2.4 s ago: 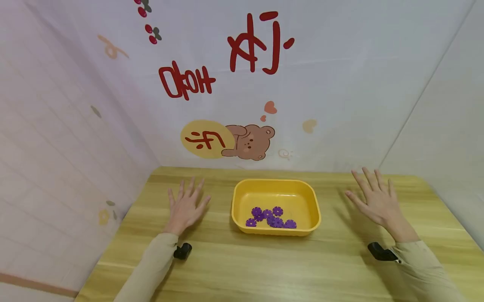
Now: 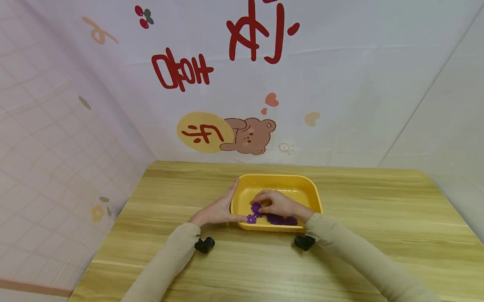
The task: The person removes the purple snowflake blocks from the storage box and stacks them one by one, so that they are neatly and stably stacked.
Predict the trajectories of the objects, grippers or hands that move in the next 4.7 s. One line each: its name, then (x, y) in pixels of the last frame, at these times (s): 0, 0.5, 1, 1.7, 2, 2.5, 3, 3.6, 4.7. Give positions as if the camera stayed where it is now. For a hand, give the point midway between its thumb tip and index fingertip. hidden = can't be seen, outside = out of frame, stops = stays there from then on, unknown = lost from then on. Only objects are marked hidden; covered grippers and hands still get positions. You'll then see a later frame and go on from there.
purple snowflake block: (256, 207) (258, 205) (258, 201) (259, 194) (264, 188) (282, 188) (303, 185) (330, 190) (335, 230)
right hand: (255, 208) (256, 206) (257, 203) (259, 196) (264, 191) (281, 189) (304, 187) (331, 191) (337, 232)

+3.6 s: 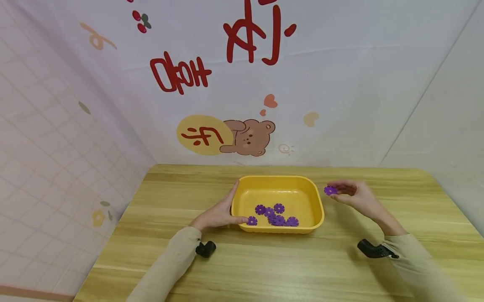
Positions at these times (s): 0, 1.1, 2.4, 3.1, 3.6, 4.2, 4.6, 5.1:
purple snowflake block: (330, 190) (336, 231) stops
purple snowflake block: (279, 220) (279, 220) (279, 220) (279, 220) (279, 220) (267, 219) (262, 218) (259, 208)
right hand: (332, 191) (338, 233) (309, 207) (270, 215) (271, 220) (266, 224) (260, 222) (259, 210)

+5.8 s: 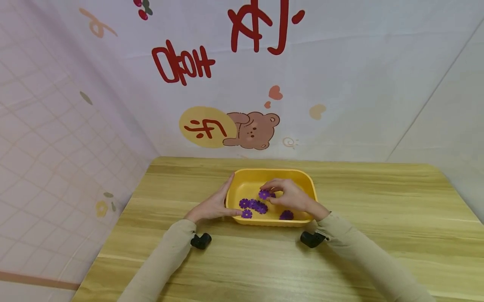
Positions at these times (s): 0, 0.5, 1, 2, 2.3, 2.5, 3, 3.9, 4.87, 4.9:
purple snowflake block: (264, 194) (270, 194) (281, 188) (318, 199) (329, 203) (333, 207) (338, 218) (339, 226) stops
right hand: (264, 197) (271, 197) (282, 191) (320, 201) (331, 205) (335, 209) (339, 220) (342, 226) (342, 222) (342, 221)

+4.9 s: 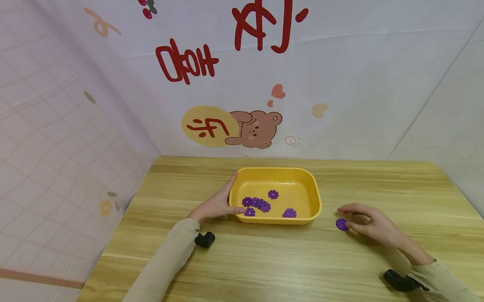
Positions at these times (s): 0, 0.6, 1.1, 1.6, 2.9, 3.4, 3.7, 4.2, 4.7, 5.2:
right hand: (345, 219) (327, 201) (310, 193) (295, 195) (269, 203) (266, 205) (266, 206) (265, 209) (265, 207) (265, 200)

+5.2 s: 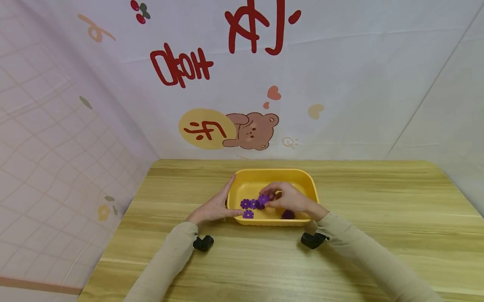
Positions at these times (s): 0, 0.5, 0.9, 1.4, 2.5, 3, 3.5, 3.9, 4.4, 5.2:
purple snowflake block: (264, 199) (266, 196) (273, 190) (286, 195) (314, 194) (326, 201) (332, 214) (336, 221) (340, 222) (340, 224)
right hand: (263, 202) (267, 198) (274, 193) (286, 197) (315, 197) (328, 203) (333, 216) (338, 221) (342, 224) (343, 226)

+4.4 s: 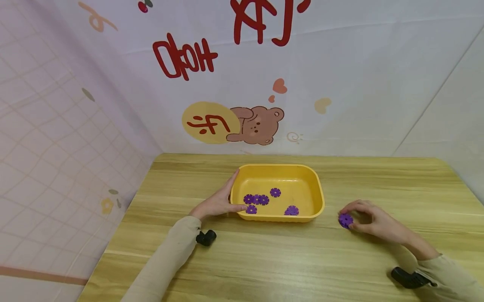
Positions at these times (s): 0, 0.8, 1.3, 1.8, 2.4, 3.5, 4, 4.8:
right hand: (348, 221) (349, 223) (348, 223) (343, 205) (314, 192) (275, 193) (267, 199) (262, 201)

